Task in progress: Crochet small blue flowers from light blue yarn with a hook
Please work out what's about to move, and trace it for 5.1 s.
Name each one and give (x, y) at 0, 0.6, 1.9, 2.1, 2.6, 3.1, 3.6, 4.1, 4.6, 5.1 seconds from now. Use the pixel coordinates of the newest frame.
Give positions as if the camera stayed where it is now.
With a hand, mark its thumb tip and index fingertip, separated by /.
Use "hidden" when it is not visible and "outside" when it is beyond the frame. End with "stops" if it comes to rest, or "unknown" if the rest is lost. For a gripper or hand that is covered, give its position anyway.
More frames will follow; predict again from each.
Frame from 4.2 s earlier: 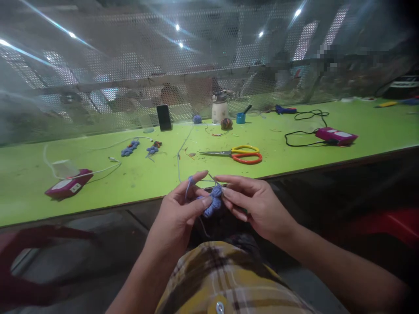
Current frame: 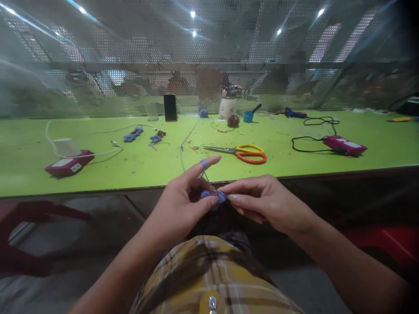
light blue crochet flower piece: (215, 199) (209, 195) (205, 206) (206, 206) (211, 205) (208, 198) (211, 200) (213, 199) (208, 204) (203, 202)
green-handled crochet hook: (227, 197) (222, 192) (229, 201) (230, 202) (227, 197) (226, 192) (226, 195) (226, 192) (220, 194) (219, 191)
left hand: (222, 196)/(216, 158) (213, 191)/(203, 163) (210, 201)/(205, 179) (212, 200)/(207, 181) (217, 198)/(207, 170) (214, 195)/(182, 153) (215, 200)/(184, 160) (219, 199)/(197, 157) (217, 205)/(186, 156) (210, 202)/(181, 159)
right hand: (227, 199)/(216, 194) (219, 196)/(213, 186) (230, 204)/(221, 200) (231, 205)/(221, 203) (228, 202)/(222, 201) (226, 195)/(214, 182) (226, 198)/(213, 184) (227, 197)/(215, 188) (220, 199)/(204, 192) (218, 199)/(197, 186)

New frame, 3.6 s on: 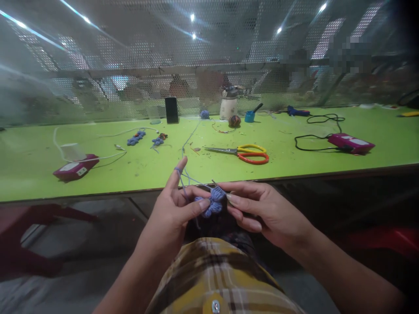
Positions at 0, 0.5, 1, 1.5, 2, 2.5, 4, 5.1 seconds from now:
light blue crochet flower piece: (212, 201) (214, 201) (209, 205) (204, 204) (204, 205) (204, 206) (204, 207) (198, 192)
green-handled crochet hook: (227, 196) (227, 194) (221, 195) (220, 193) (220, 193) (219, 195) (213, 196) (217, 193)
left hand: (215, 201)/(184, 162) (219, 200)/(197, 158) (217, 207)/(187, 158) (210, 204)/(182, 161) (212, 203)/(181, 162) (212, 204)/(184, 164) (215, 206)/(183, 164) (208, 188)/(181, 150)
right hand: (226, 200)/(214, 185) (227, 198)/(215, 190) (221, 201)/(204, 193) (218, 201)/(197, 188) (218, 202)/(199, 190) (215, 199)/(201, 194) (209, 197)/(202, 196) (207, 186)/(203, 182)

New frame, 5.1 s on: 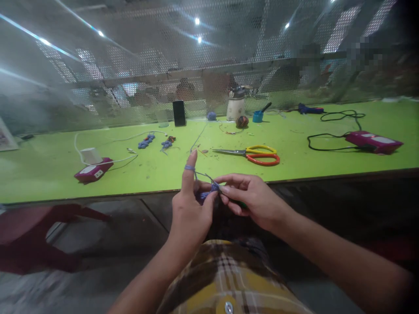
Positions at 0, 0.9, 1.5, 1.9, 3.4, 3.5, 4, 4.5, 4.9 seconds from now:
light blue crochet flower piece: (208, 194) (218, 203) (218, 203) (216, 203) (215, 213) (216, 214) (211, 205) (211, 215) (212, 208)
green-handled crochet hook: (227, 195) (243, 190) (247, 189) (246, 188) (242, 202) (243, 205) (230, 198) (244, 206) (238, 201)
left hand: (218, 191)/(191, 153) (228, 199)/(193, 156) (228, 198)/(191, 155) (225, 198)/(178, 154) (227, 206)/(209, 166) (230, 207)/(200, 157) (222, 206)/(214, 163) (214, 205)/(205, 162) (222, 202)/(223, 186)
right hand: (217, 188)/(213, 184) (244, 195)/(227, 180) (248, 192)/(231, 180) (246, 192)/(230, 179) (241, 208)/(229, 202) (238, 211)/(229, 205) (230, 198)/(224, 194) (246, 209)/(235, 197) (236, 205)/(227, 193)

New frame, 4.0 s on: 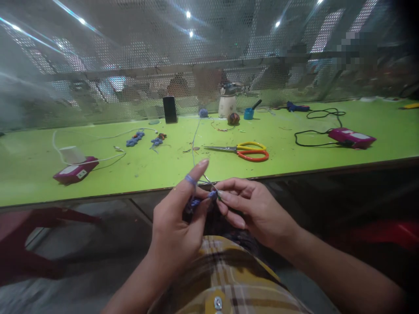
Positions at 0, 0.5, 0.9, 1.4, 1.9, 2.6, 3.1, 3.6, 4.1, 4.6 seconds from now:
light blue crochet flower piece: (200, 201) (199, 212) (201, 205) (201, 204) (194, 208) (206, 209) (195, 209) (208, 215) (210, 214) (196, 210)
green-handled crochet hook: (219, 194) (233, 201) (227, 197) (222, 196) (228, 200) (222, 199) (232, 204) (229, 200) (227, 196) (234, 204)
left hand: (212, 202)/(203, 159) (202, 202)/(194, 158) (212, 199)/(212, 183) (212, 202)/(214, 166) (198, 197)/(198, 163) (214, 207)/(219, 177) (197, 206)/(193, 189) (220, 210)/(204, 161) (218, 208)/(191, 149) (202, 202)/(196, 155)
right hand: (219, 194)/(214, 191) (235, 204)/(224, 193) (225, 201)/(216, 189) (219, 196)/(213, 192) (227, 205)/(218, 195) (222, 196)/(213, 187) (234, 209)/(224, 194) (226, 201)/(215, 189) (226, 198)/(220, 184) (234, 207)/(225, 192)

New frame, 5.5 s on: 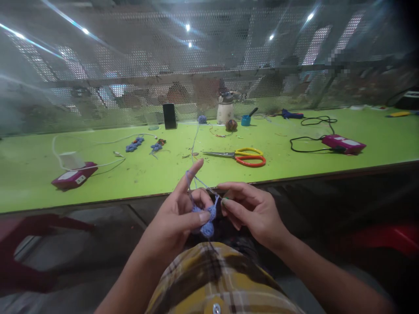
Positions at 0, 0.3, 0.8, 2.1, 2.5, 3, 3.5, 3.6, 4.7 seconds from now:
light blue crochet flower piece: (206, 220) (194, 213) (204, 214) (202, 212) (206, 213) (210, 218) (209, 215) (208, 213) (211, 210)
green-handled crochet hook: (224, 200) (234, 205) (227, 202) (227, 197) (220, 197) (222, 202) (225, 199) (226, 197) hidden
left hand: (214, 214)/(201, 162) (201, 205)/(201, 166) (215, 213)/(215, 174) (215, 212)/(219, 196) (217, 217)/(216, 175) (222, 221)/(205, 167) (218, 218)/(214, 188) (217, 217)/(213, 189) (215, 207)/(209, 181)
right hand: (222, 201)/(216, 190) (234, 211)/(225, 197) (225, 203)/(217, 194) (225, 200)/(219, 191) (220, 199)/(212, 193) (211, 210)/(212, 206) (218, 206)/(222, 208) (218, 204)/(221, 206) (218, 207)/(222, 215)

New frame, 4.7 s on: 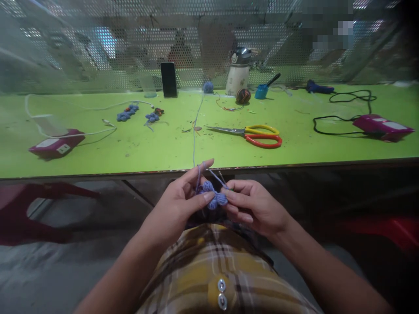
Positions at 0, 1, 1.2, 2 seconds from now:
light blue crochet flower piece: (213, 195) (205, 199) (203, 202) (207, 207)
left hand: (219, 193)/(212, 161) (208, 202)/(206, 170) (206, 204)/(207, 169) (212, 210)/(205, 156)
right hand: (222, 193)/(225, 201) (210, 189)/(217, 199) (210, 190)/(219, 201) (227, 203)/(221, 205)

